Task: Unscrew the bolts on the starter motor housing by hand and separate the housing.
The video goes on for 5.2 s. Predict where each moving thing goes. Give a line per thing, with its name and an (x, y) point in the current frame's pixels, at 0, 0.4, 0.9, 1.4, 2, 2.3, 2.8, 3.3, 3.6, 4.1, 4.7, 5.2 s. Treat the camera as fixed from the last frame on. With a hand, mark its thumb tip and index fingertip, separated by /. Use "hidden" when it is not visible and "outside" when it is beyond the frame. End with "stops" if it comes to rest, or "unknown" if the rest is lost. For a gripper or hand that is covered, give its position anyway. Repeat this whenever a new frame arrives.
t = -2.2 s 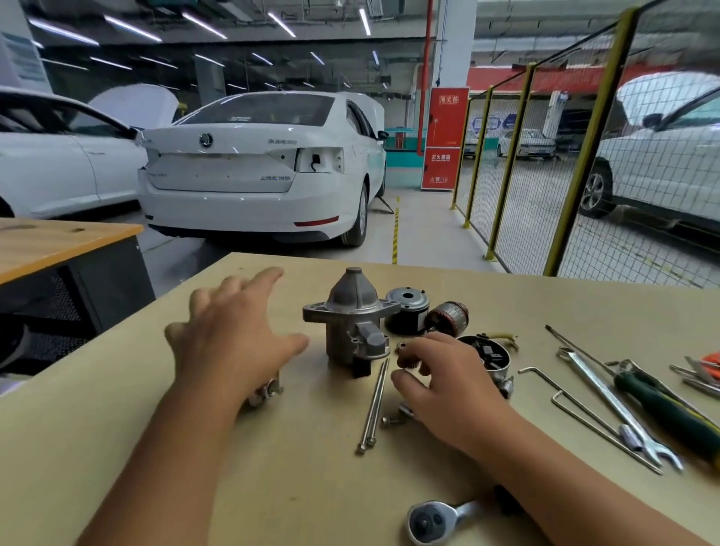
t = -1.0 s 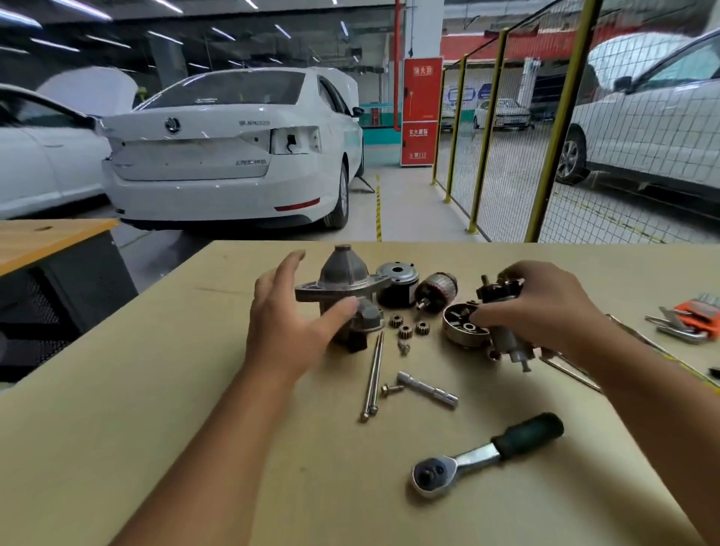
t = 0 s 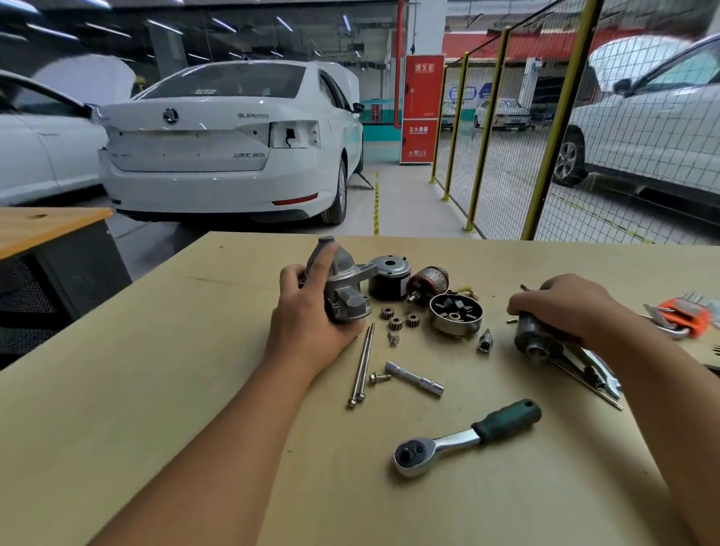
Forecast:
gray conical starter housing: (339, 281) (329, 280) (315, 278) (311, 278) (306, 279) (304, 280) (299, 280) (302, 283) (306, 281) (314, 288) stops
black rubber block: (346, 332) (345, 332) (337, 316) hidden hidden hidden hidden hidden hidden hidden (328, 298) (335, 303)
left hand: (361, 317)/(331, 244) (354, 317)/(316, 241) (347, 301)/(288, 237) (343, 293)/(282, 242) (338, 289)/(292, 257) (336, 290)/(294, 260) (331, 287)/(305, 280) (311, 270)/(299, 277) (298, 259)/(292, 263) (302, 268)/(294, 287) (292, 270)/(296, 263) (294, 271)/(300, 273)
right hand: (506, 307)/(534, 320) (508, 290)/(545, 304) (360, 326)/(364, 322) (339, 307)/(348, 316) (323, 316)/(343, 304) (326, 315)/(341, 300) (324, 312)/(338, 290) (312, 300)/(339, 299) (320, 289)/(347, 304) (325, 294)/(351, 305) (316, 308)/(334, 295) (318, 304)/(338, 300)

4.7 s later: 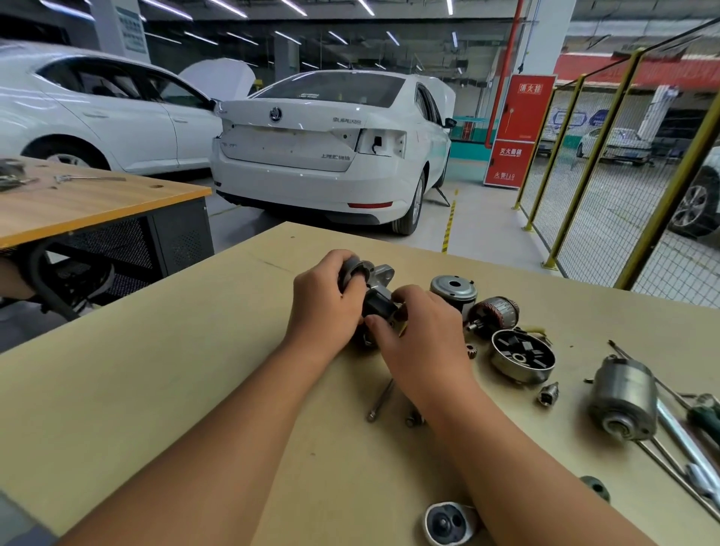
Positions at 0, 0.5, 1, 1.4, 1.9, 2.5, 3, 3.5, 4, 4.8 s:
gray conical starter housing: (367, 290) (367, 292) (366, 291) (370, 293) (368, 290) (366, 293) (361, 293) (357, 290) (352, 289) (336, 287)
left hand: (354, 271)/(358, 265) (355, 272)/(360, 276) (376, 271)/(366, 276) (369, 273)/(358, 279) (368, 269)/(358, 282) (369, 270)/(357, 289) (376, 290)/(366, 287) (374, 299)/(368, 279) (374, 302)/(354, 263) (355, 290)/(335, 265)
right hand: (369, 315)/(390, 306) (372, 310)/(394, 311) (381, 288)/(393, 337) (384, 294)/(386, 324) (385, 297)/(394, 324) (406, 302)/(409, 328) (423, 315)/(435, 308) (386, 329)/(395, 313) (365, 325)/(393, 315) (357, 336)/(389, 318)

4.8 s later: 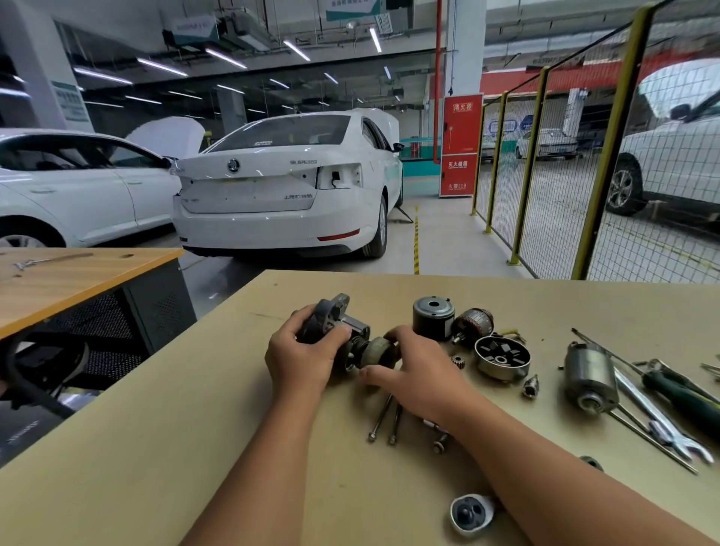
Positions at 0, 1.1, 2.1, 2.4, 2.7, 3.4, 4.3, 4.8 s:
gray conical starter housing: (332, 329) (307, 317) (371, 305) (340, 303) (285, 319) stops
pinion drive gear assembly: (375, 356) (368, 356) (374, 358) (374, 358) (374, 358) (377, 360) (346, 364) (359, 368)
pale plastic shift fork: hidden hidden (389, 316) (402, 316) (418, 347) hidden (412, 366) (414, 365)
left hand: (349, 328)/(327, 309) (295, 299)/(301, 311) (388, 309)/(353, 277) (351, 305)/(312, 272) (315, 327)/(284, 298) (357, 348)/(360, 328) (365, 355)/(342, 321) (368, 340)/(360, 323)
right hand: (359, 370)/(383, 347) (374, 361)/(383, 343) (392, 314)/(389, 313) (399, 315)/(398, 303) (416, 337)/(418, 317) (366, 384)/(375, 337) (402, 311)/(395, 322) (415, 376)/(413, 360)

